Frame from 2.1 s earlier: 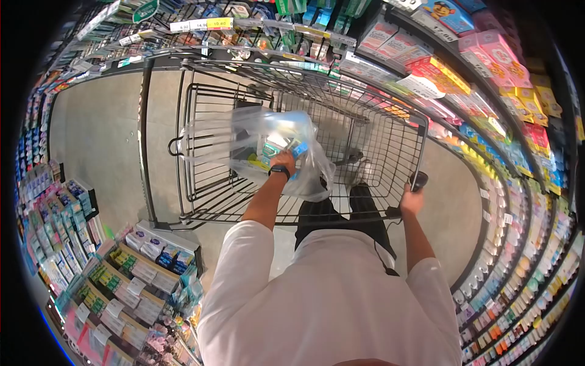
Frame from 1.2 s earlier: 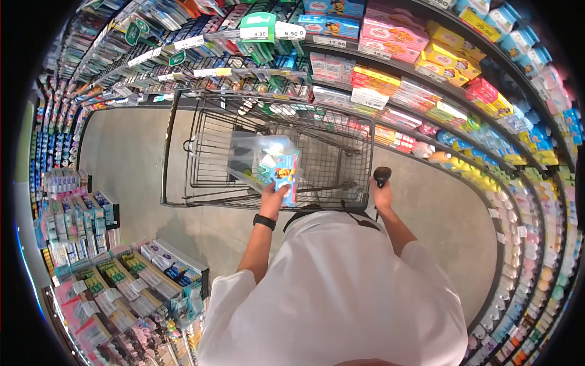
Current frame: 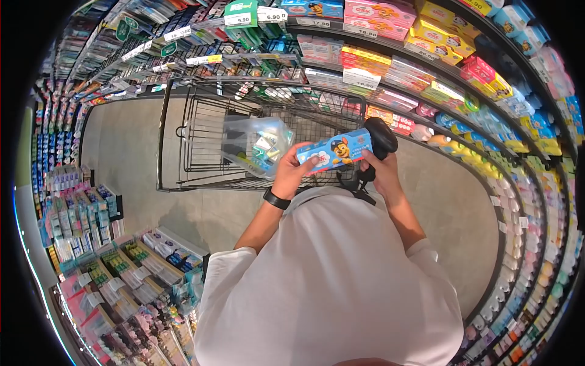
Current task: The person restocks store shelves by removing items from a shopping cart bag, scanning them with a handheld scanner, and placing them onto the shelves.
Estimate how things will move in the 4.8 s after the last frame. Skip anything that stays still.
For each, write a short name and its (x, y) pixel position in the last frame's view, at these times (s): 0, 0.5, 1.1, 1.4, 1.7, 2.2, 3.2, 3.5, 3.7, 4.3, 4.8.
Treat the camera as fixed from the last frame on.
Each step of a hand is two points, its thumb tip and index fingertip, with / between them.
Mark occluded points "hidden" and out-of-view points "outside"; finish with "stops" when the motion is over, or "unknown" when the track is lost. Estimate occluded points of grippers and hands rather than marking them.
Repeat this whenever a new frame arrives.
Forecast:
black handheld barcode scanner: (380, 140) (347, 165) (350, 169) (339, 174) (337, 171) (340, 170) (337, 175) (336, 176) (337, 176) (335, 176) (341, 164)
blue Paw Patrol toothpaste box: (335, 152) (309, 155) (297, 154) (297, 154) (301, 158) (300, 158) (295, 167) (290, 165) (280, 158) (271, 155) (304, 160)
left hand: (317, 158)/(316, 147) (291, 129)/(311, 131) (282, 128)/(304, 113) (284, 126)/(304, 115) (291, 137)/(307, 119) (290, 141)/(305, 117) (277, 140)/(299, 132) (265, 140)/(288, 133) (250, 146)/(270, 129) (244, 151)/(259, 126) (285, 141)/(301, 132)
right hand: (362, 152)/(365, 146) (332, 177)/(342, 151) (351, 185)/(348, 167) (343, 188)/(341, 169) (341, 186)/(338, 164) (341, 184)/(338, 162) (339, 190)/(336, 169) (337, 193)/(334, 171) (339, 195)/(334, 172) (339, 192)/(334, 173) (335, 181)/(336, 166)

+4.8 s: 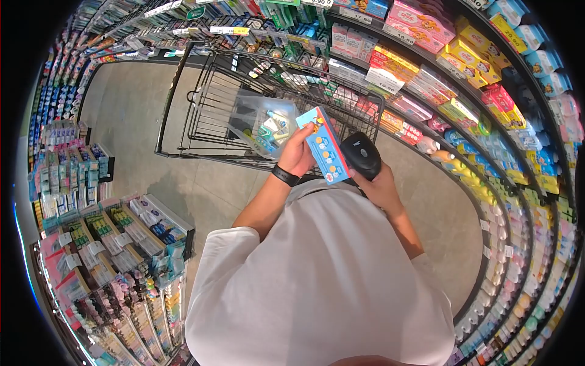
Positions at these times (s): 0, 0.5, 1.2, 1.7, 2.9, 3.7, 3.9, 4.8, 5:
black handheld barcode scanner: (361, 156) (377, 151) (392, 146) (393, 144) (399, 142) (378, 132) (364, 126) (396, 126) (400, 131)
blue Paw Patrol toothpaste box: (324, 145) (334, 144) (353, 156) (354, 159) (347, 149) (329, 142) (316, 137) (328, 121) (337, 114)
left hand: (309, 123)/(325, 117) (321, 135)/(326, 114) (340, 154)/(330, 129) (342, 165)/(333, 141) (316, 130)/(328, 149) (295, 123)/(311, 136) (286, 122)/(299, 132) (310, 128)/(310, 127) (318, 120)/(317, 119)
right hand: (352, 172)/(355, 158) (363, 166)/(365, 157) (386, 152)/(382, 150) (390, 148)/(382, 154) (381, 148)/(384, 145) (361, 138)/(365, 137) (348, 131)/(352, 131) (387, 126)/(384, 128) (389, 137)/(389, 135)

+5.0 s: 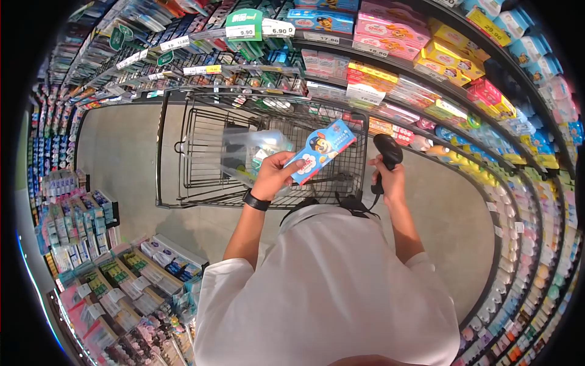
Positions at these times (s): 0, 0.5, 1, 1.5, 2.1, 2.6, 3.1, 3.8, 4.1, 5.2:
black handheld barcode scanner: (387, 153) (359, 174) (352, 186) (350, 185) (351, 185) (352, 183) (350, 182) (381, 151) (378, 153) (378, 156)
blue Paw Patrol toothpaste box: (320, 152) (339, 135) (315, 57) (322, 8) (324, 5) (325, 5) (327, 19) stops
blue Paw Patrol toothpaste box: hidden hidden hidden hidden hidden hidden hidden (257, 176) (257, 176) (270, 173)
left hand: (302, 163)/(302, 161) (321, 148)/(320, 145) (301, 79)/(287, 64) (296, 16)/(291, 0) (297, 9)/outside (297, 4)/outside (308, 96)/(312, 85) (265, 192)/(262, 189) (255, 183)/(253, 179) (275, 174)/(273, 178)
right hand: (377, 160)/(376, 159) (367, 188)/(370, 176) (359, 198)/(360, 184) (359, 196)/(358, 184) (358, 195)/(358, 181) (359, 195)/(358, 179) (358, 196)/(357, 181) (362, 152)/(377, 155) (362, 155)/(375, 158) (365, 158)/(377, 161)

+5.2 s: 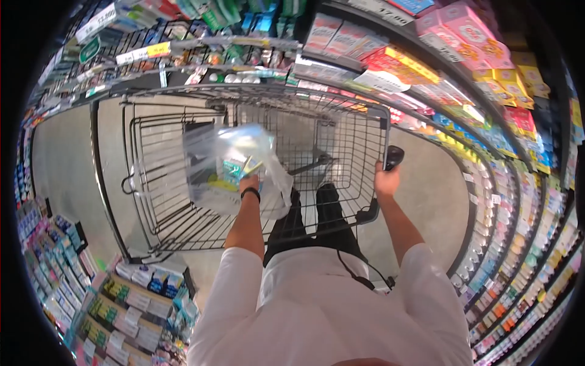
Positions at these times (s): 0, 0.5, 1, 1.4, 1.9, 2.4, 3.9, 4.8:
black handheld barcode scanner: (393, 158) (394, 159) (393, 159) (394, 158) (390, 156) (394, 164) (451, 206) (436, 207)
blue Paw Patrol toothpaste box: (247, 175) (245, 178) (251, 180) (248, 174) (243, 186) (273, 202) (404, 228) (375, 213)
left hand: (255, 176)/(251, 179) (256, 176)/(245, 183) (263, 176)/(260, 178) (258, 175)/(254, 178) (249, 189)/(245, 189) (271, 223)/(267, 216) (372, 256)/(382, 247) (342, 231)/(353, 229)
right hand: (378, 162)/(389, 164) (377, 161)/(388, 162) (378, 163)/(388, 163) (378, 162)/(389, 163) (376, 160)/(386, 162) (381, 167)/(387, 168) (443, 218)/(436, 206) (425, 217)/(421, 207)

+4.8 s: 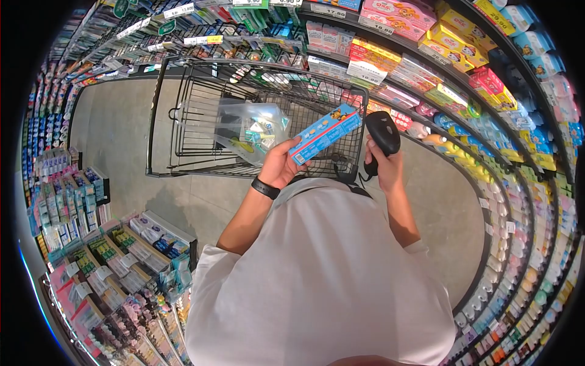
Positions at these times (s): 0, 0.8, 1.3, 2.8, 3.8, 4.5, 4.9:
black handheld barcode scanner: (382, 136) (331, 163) (339, 159) (388, 138) (388, 133) (358, 150) (373, 141)
blue Paw Patrol toothpaste box: (325, 134) (307, 110) (300, 111) (351, 151) (345, 142) (337, 132) (336, 131)
left hand: (295, 137)/(306, 142) (300, 132)/(307, 119) (299, 135)/(303, 118) (338, 176)/(334, 146) (339, 172)/(333, 147) (335, 158)/(328, 138) (333, 161)/(325, 132)
right hand: (371, 143)/(368, 137) (334, 180)/(331, 159) (340, 174)/(340, 160) (369, 144)/(374, 141) (368, 142)/(372, 134) (344, 159)/(355, 139) (349, 155)/(356, 136)

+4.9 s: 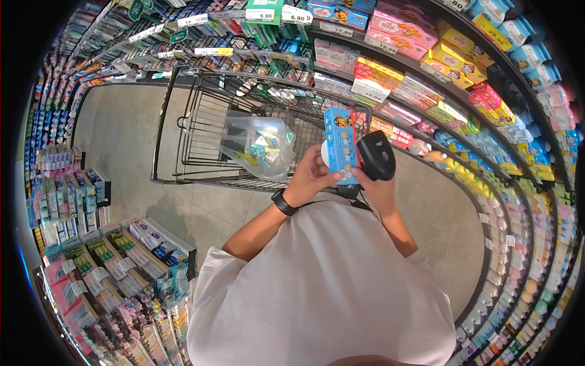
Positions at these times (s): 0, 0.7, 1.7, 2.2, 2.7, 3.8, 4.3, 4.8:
black handheld barcode scanner: (376, 156) (380, 156) (392, 200) (388, 215) (387, 216) (383, 213) stops
blue Paw Patrol toothpaste box: (341, 146) (344, 173) (321, 46) (332, 2) (341, 5) (339, 17) stops
left hand: (338, 175)/(331, 147) (326, 174)/(338, 153) (306, 50)/(307, 29) (324, 6)/outside (334, 3)/outside (332, 17)/outside (330, 21)/(330, 6) (324, 26)/(329, 10)
right hand: (353, 169)/(361, 152) (366, 179)/(364, 159) (385, 203)/(386, 206) (380, 218)/(380, 221) (379, 219)/(379, 222) (376, 216)/(377, 219) stops

